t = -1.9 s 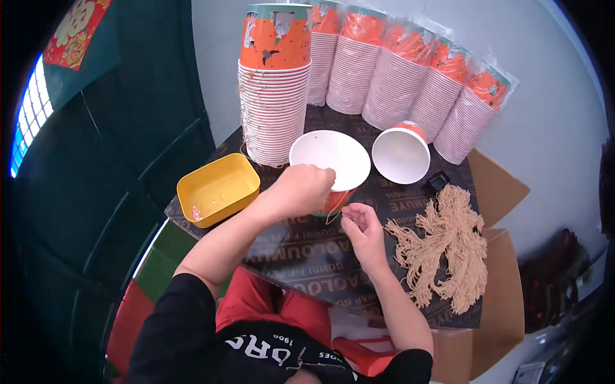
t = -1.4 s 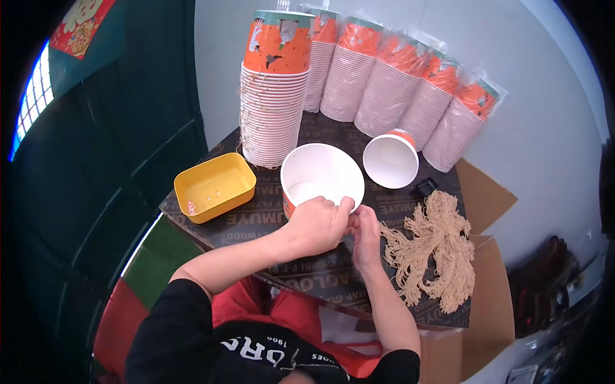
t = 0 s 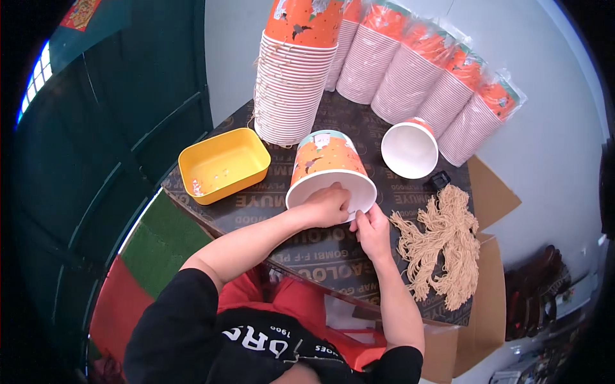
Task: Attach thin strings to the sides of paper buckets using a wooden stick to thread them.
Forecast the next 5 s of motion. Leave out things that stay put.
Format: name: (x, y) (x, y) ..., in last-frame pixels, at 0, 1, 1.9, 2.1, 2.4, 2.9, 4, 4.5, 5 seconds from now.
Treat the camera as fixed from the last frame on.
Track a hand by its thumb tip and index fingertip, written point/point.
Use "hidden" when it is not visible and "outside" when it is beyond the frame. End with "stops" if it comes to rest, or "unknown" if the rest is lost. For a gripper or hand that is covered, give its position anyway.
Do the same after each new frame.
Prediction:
orange paper bucket with white interior: (330, 175) (334, 178) (335, 189) (334, 185) (337, 184) (344, 187) (349, 199) stops
thin beige string: (353, 215) (356, 213) (368, 212) (368, 217) (373, 218) (382, 218) (393, 217) (389, 220) (392, 215)
left hand: (343, 210)/(340, 208) (350, 216)/(344, 221) (376, 200)/(367, 206) (373, 197)/(365, 204) (376, 194)/(368, 202) (375, 203)/(374, 207) (379, 221)/(379, 220) stops
right hand: (358, 211)/(355, 212) (359, 214)/(361, 218) (371, 206)/(363, 224) (372, 218)/(368, 218) (380, 219)/(380, 215) (386, 218)/(386, 218) (390, 226)/(391, 214) (391, 221)/(394, 219) (391, 227)/(395, 218)

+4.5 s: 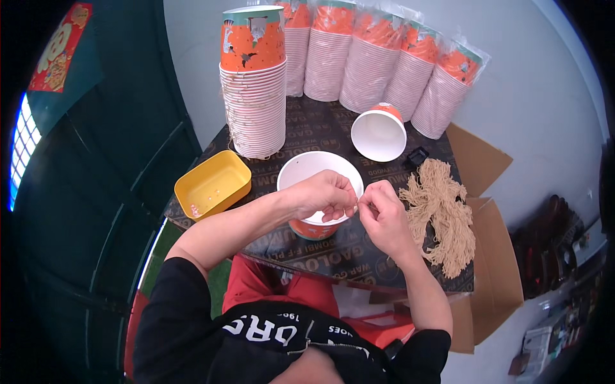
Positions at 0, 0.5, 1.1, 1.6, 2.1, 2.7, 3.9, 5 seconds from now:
thin beige string: (358, 204) (359, 199) (352, 199) (354, 198) (353, 200) (353, 201) (346, 209) (345, 208)
left hand: (352, 204)/(350, 206) (349, 207)/(350, 206) (343, 202)/(345, 199) (349, 201)/(343, 197) (348, 203)/(345, 197) (347, 198)/(345, 196) (333, 207)/(334, 203) (341, 205)/(339, 203)
right hand: (363, 205)/(365, 203) (364, 210)/(366, 202) (360, 207)/(357, 200) (364, 199)/(354, 187) (355, 208)/(352, 203) (359, 217)/(360, 212) (351, 208)/(352, 210) (348, 209)/(345, 208)

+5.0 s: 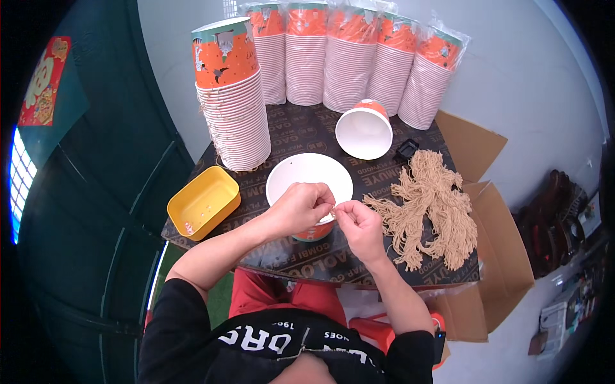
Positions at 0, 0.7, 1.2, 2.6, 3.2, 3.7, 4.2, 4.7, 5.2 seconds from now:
orange paper bucket with white interior: (309, 194) (309, 194) (311, 194) (310, 193) (305, 192) (299, 203) (291, 181) (311, 161) (308, 159)
thin beige string: (333, 211) (338, 212) (339, 210) (344, 219) (336, 201) (343, 174) (349, 170) (356, 166) (347, 164)
left hand: (329, 209)/(327, 207) (326, 213)/(326, 210) (323, 210)/(329, 211) (324, 202)/(318, 207) (327, 189)/(330, 189) (252, 217)/(271, 209) (293, 205)/(287, 203) (316, 182)/(311, 182) (308, 188)/(309, 169)
right hand: (336, 212)/(333, 211) (343, 210)/(340, 209) (344, 214)/(341, 212) (364, 228)/(360, 225) (341, 229)/(347, 206) (341, 202)/(337, 201) (376, 184)/(375, 192) (409, 172)/(396, 183) (355, 181)/(346, 173)

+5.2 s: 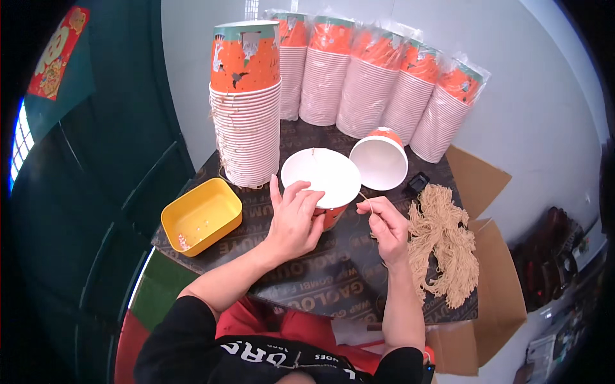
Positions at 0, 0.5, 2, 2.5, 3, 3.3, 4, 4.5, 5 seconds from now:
orange paper bucket with white interior: (322, 186) (311, 199) stops
thin beige string: (363, 197) (336, 198) (353, 204) (349, 206) (350, 199) (351, 198) (351, 200) stops
left hand: (318, 216)/(322, 198) (327, 228)/(317, 216) (329, 228)/(326, 222) (309, 220)/(308, 215) (312, 221)/(311, 221) (314, 223)/(312, 222) (313, 225)/(314, 224) stops
right hand: (370, 216)/(361, 206) (339, 244)/(339, 213) (337, 228)/(338, 224) (344, 236)/(347, 234) (342, 236)/(346, 234) (342, 236)/(346, 235) (342, 236)/(346, 237) (340, 235)/(344, 236) (340, 231)/(344, 233)

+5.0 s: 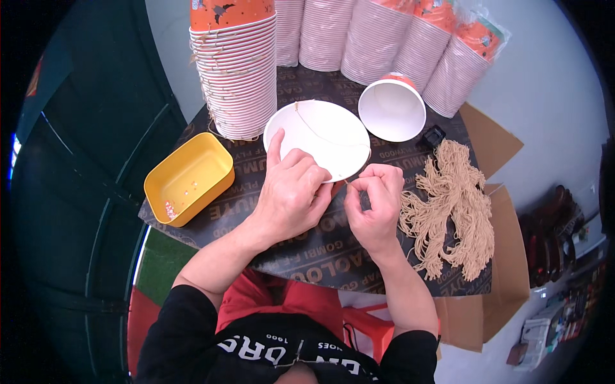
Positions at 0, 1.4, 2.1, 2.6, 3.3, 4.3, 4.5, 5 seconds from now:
orange paper bucket with white interior: (316, 148) (309, 154) (318, 161) (313, 166) (314, 168) (312, 163) stops
thin beige string: (368, 154) (359, 153) (363, 169) (361, 161) (360, 179) (349, 176) (347, 172) (346, 158)
left hand: (324, 183)/(323, 182) (331, 166)/(321, 167) (346, 173)/(346, 172) (355, 182)/(352, 180) (353, 180)/(351, 179) (340, 175)/(338, 172) (340, 173)/(335, 169) (342, 170)/(334, 169)
right hand: (352, 187)/(358, 191) (352, 182)/(355, 179) (369, 177)/(375, 176) (367, 161)/(372, 150) (366, 182)/(371, 180) (360, 182)/(358, 178) (357, 180)/(356, 177) (361, 177)/(343, 161)

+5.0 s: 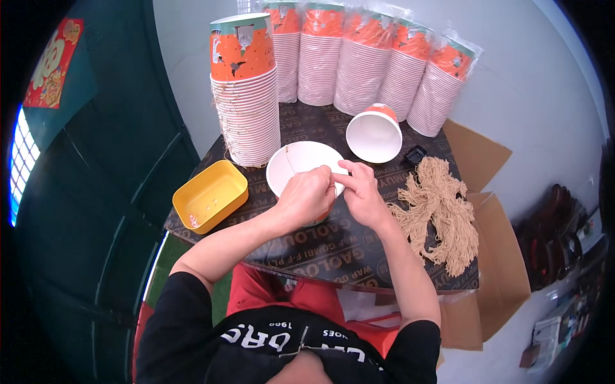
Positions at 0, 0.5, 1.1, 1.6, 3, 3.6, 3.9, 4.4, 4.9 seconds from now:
thin beige string: (333, 178) (336, 189) (334, 188) (336, 188) (336, 193) (334, 194) (339, 194) stops
left hand: (330, 187)/(324, 186) (331, 187)/(325, 184) (331, 187)/(324, 184) (332, 187)/(325, 184) (326, 178)/(321, 182) (327, 179)/(321, 181) (329, 175)/(324, 177) (337, 185)/(337, 183) (336, 192)/(333, 190)
right hand: (346, 192)/(332, 180) (348, 188)/(340, 179) (340, 186)/(342, 181) (338, 174)/(339, 170) (348, 207)/(346, 190) (344, 206)/(347, 206) (351, 202)/(352, 199) (349, 197)/(351, 193) (345, 201)/(347, 199)

